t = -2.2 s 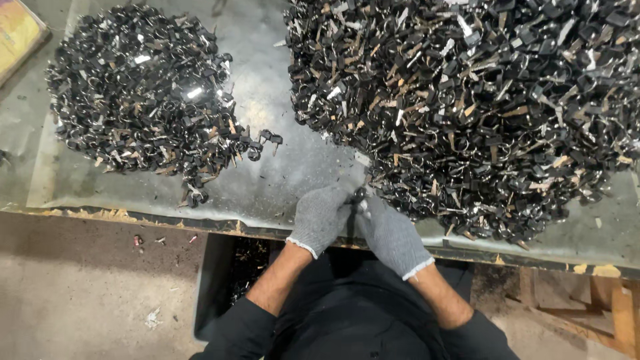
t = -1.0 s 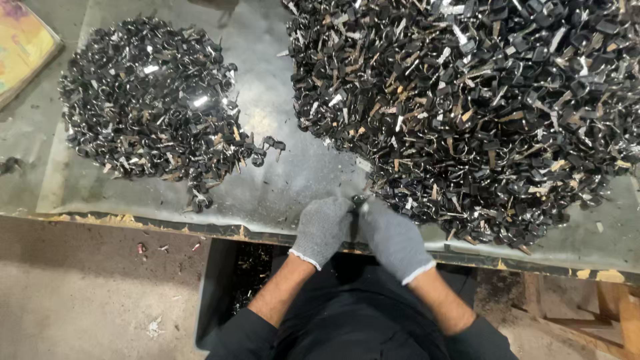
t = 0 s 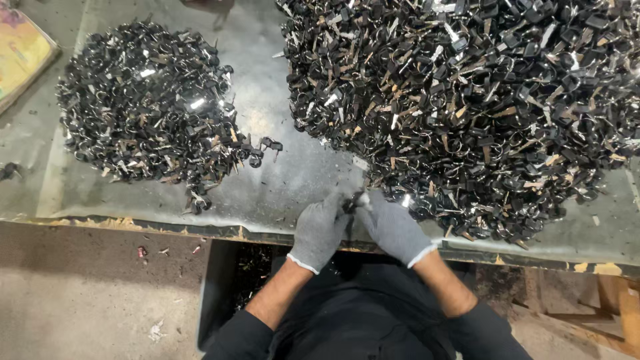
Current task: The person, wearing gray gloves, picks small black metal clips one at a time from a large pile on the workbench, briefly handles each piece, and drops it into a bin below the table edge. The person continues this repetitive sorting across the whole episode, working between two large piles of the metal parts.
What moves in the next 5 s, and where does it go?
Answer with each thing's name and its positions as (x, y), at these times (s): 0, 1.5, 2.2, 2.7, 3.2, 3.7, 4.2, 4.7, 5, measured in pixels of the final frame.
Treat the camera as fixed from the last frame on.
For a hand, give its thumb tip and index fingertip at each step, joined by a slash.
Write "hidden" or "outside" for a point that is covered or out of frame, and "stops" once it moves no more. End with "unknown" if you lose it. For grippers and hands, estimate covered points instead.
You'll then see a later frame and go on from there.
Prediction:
black-headed keys on a ring: (352, 203) (357, 202) (355, 201) (243, 174) stops
small metal trimming blade: (364, 200) (365, 211) (361, 211) (359, 223) (363, 218) hidden hidden hidden hidden
left hand: (343, 215)/(343, 202) (348, 219)/(343, 214) (336, 207)/(333, 203) (378, 193)/(383, 184) (347, 213)/(342, 201) (346, 211)/(349, 201) (345, 213)/(350, 208) (341, 216)/(344, 201) (342, 216)/(351, 207)
right hand: (359, 215)/(367, 206) (364, 224)/(370, 204) (360, 229)/(362, 219) (364, 235)/(370, 217) (360, 225)/(369, 205) (364, 219)/(368, 215) (364, 214)/(376, 197) (365, 219)/(364, 191) (365, 222)/(367, 213)

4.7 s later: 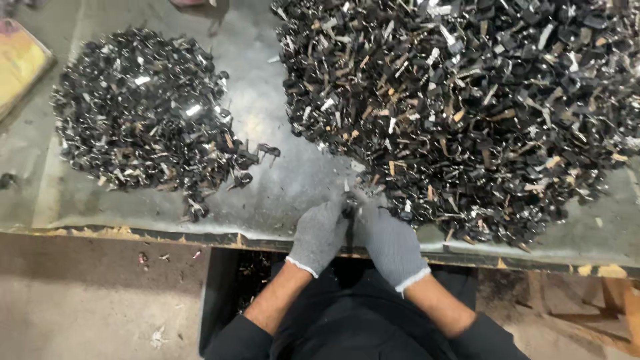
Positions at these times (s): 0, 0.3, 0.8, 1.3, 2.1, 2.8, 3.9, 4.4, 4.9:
black-headed keys on a ring: (350, 203) (355, 197) (359, 208) (355, 202) (355, 208) (356, 212) (353, 208) (356, 216) (356, 214)
small metal trimming blade: hidden hidden (365, 220) (366, 218) (368, 215) (353, 232) (362, 213) stops
left hand: (341, 220)/(343, 205) (342, 221)/(351, 212) (347, 223)/(345, 214) (345, 221)/(357, 211) (345, 225)/(354, 208) (357, 203)/(369, 186) (341, 223)/(339, 205) (343, 223)/(340, 219) (346, 226)/(339, 229)
right hand: (365, 223)/(363, 195) (365, 226)/(367, 217) (366, 233)/(371, 209) (364, 230)/(369, 222) (366, 228)/(378, 204) (353, 245)/(359, 232) (370, 227)/(367, 204) (366, 231)/(365, 223) (360, 233)/(366, 208)

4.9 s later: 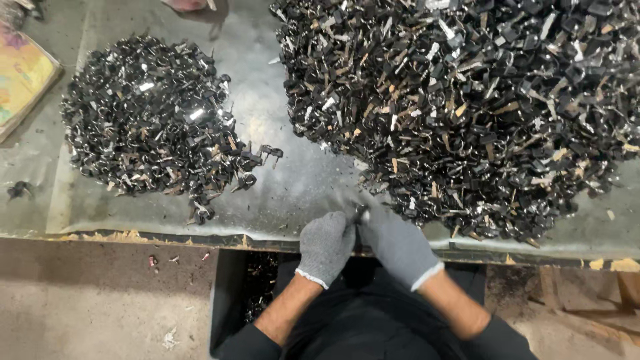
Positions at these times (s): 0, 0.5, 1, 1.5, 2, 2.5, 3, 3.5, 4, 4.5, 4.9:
black-headed keys on a ring: (359, 212) (234, 192) stops
black-headed keys on a ring: hidden hidden (366, 198) (366, 201) (357, 198) (367, 195) (365, 204) (369, 222) (360, 200) stops
small metal trimming blade: (365, 215) hidden hidden hidden (368, 211) (363, 222) (357, 234) (352, 245) (367, 218) (363, 211) (365, 218)
left hand: (351, 225)/(344, 228) (360, 183)/(355, 162) (362, 211)/(359, 205) (352, 215)/(354, 205) (350, 217)/(351, 213) (348, 218)/(358, 203) (351, 221)/(347, 220) (371, 214)/(376, 200) (354, 216)/(354, 208) (351, 222)/(350, 218) (353, 224)/(353, 217)
right hand: (365, 231)/(371, 207) (364, 225)/(368, 209) (376, 228)/(384, 216) (371, 219)/(380, 209) (367, 216)/(375, 214) (365, 223)/(365, 208) (368, 231)/(376, 222) (359, 262)/(362, 244) (363, 230)/(370, 190) (366, 220)/(376, 206) (363, 229)/(371, 197)

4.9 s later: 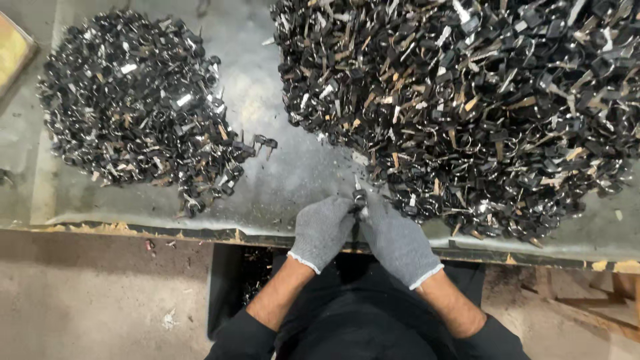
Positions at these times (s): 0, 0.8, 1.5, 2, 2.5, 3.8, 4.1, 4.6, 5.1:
black-headed keys on a ring: (359, 198) (359, 194) (365, 198) (368, 199) (367, 196) (240, 168) (240, 168) hidden hidden
small metal trimming blade: (364, 212) hidden hidden hidden hidden (379, 206) (373, 211) (383, 206) (379, 213)
left hand: (351, 218)/(351, 210) (350, 212)/(350, 209) (347, 216)/(356, 204) (351, 216)/(346, 212) (347, 218)/(357, 206) (356, 204)/(355, 195) (359, 206)/(357, 196) (261, 252)/(253, 250) (304, 266)/(299, 263)
right hand: (361, 224)/(370, 190) (371, 214)/(374, 186) (369, 221)/(370, 212) (372, 224)/(378, 204) (365, 228)/(372, 218) (379, 216)/(389, 210) (368, 217)/(375, 206) (375, 212)/(386, 194) (373, 222)/(383, 202)

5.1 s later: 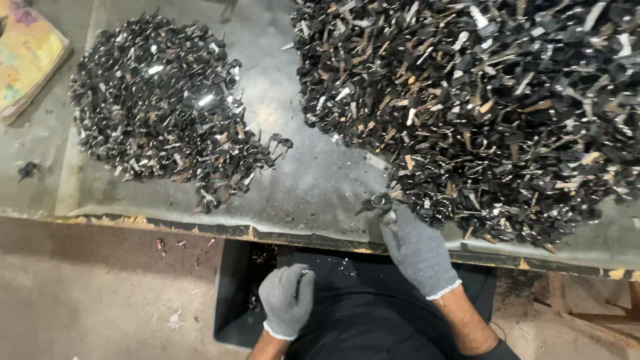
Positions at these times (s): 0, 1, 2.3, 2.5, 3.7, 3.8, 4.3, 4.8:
small metal trimming blade: (390, 216) (375, 208) (377, 213) (377, 213) hidden hidden hidden (389, 212)
left hand: (314, 266)/(309, 263) (364, 211)/(364, 204) (363, 217)/(359, 215) (363, 219)/(358, 218) (367, 213)/(362, 210) (369, 222)/(365, 220) (364, 218)/(365, 212) (366, 214)/(361, 208)
right hand: (383, 225)/(394, 205) (382, 214)/(388, 206) (384, 222)/(389, 210) (373, 227)/(379, 212) (390, 216)/(393, 210) (397, 210)/(400, 201) (392, 225)/(397, 216) (385, 221)/(393, 206)

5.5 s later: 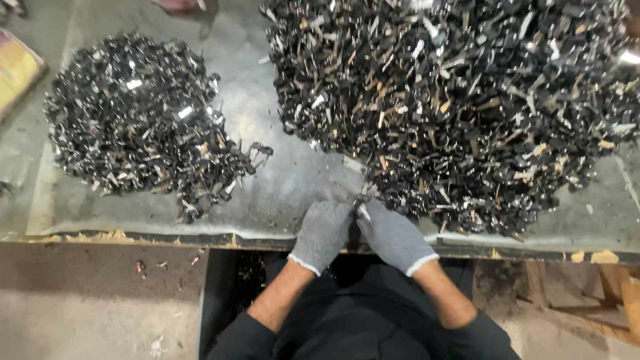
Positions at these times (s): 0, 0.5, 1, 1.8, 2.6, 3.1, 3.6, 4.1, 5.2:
black-headed keys on a ring: hidden hidden hidden hidden (370, 216) (358, 224) (366, 223) (348, 222) (356, 200)
small metal trimming blade: (364, 212) hidden hidden (374, 211) (377, 229) (364, 236) (372, 234) (361, 226) (362, 211)
left hand: (347, 220)/(347, 216) (345, 220)/(356, 204) (347, 221)/(342, 218) (362, 179)/(365, 169) (359, 176)/(353, 167) (338, 186)/(336, 177) (356, 229)/(362, 214) (338, 220)/(348, 213) (342, 211)/(343, 206)
right hand: (358, 226)/(368, 215) (367, 221)/(374, 219) (366, 232)/(373, 221) (365, 222)/(370, 216) (360, 228)/(372, 210) (351, 236)/(360, 213) (363, 231)/(367, 215) (356, 231)/(348, 195) (362, 224)/(369, 218)

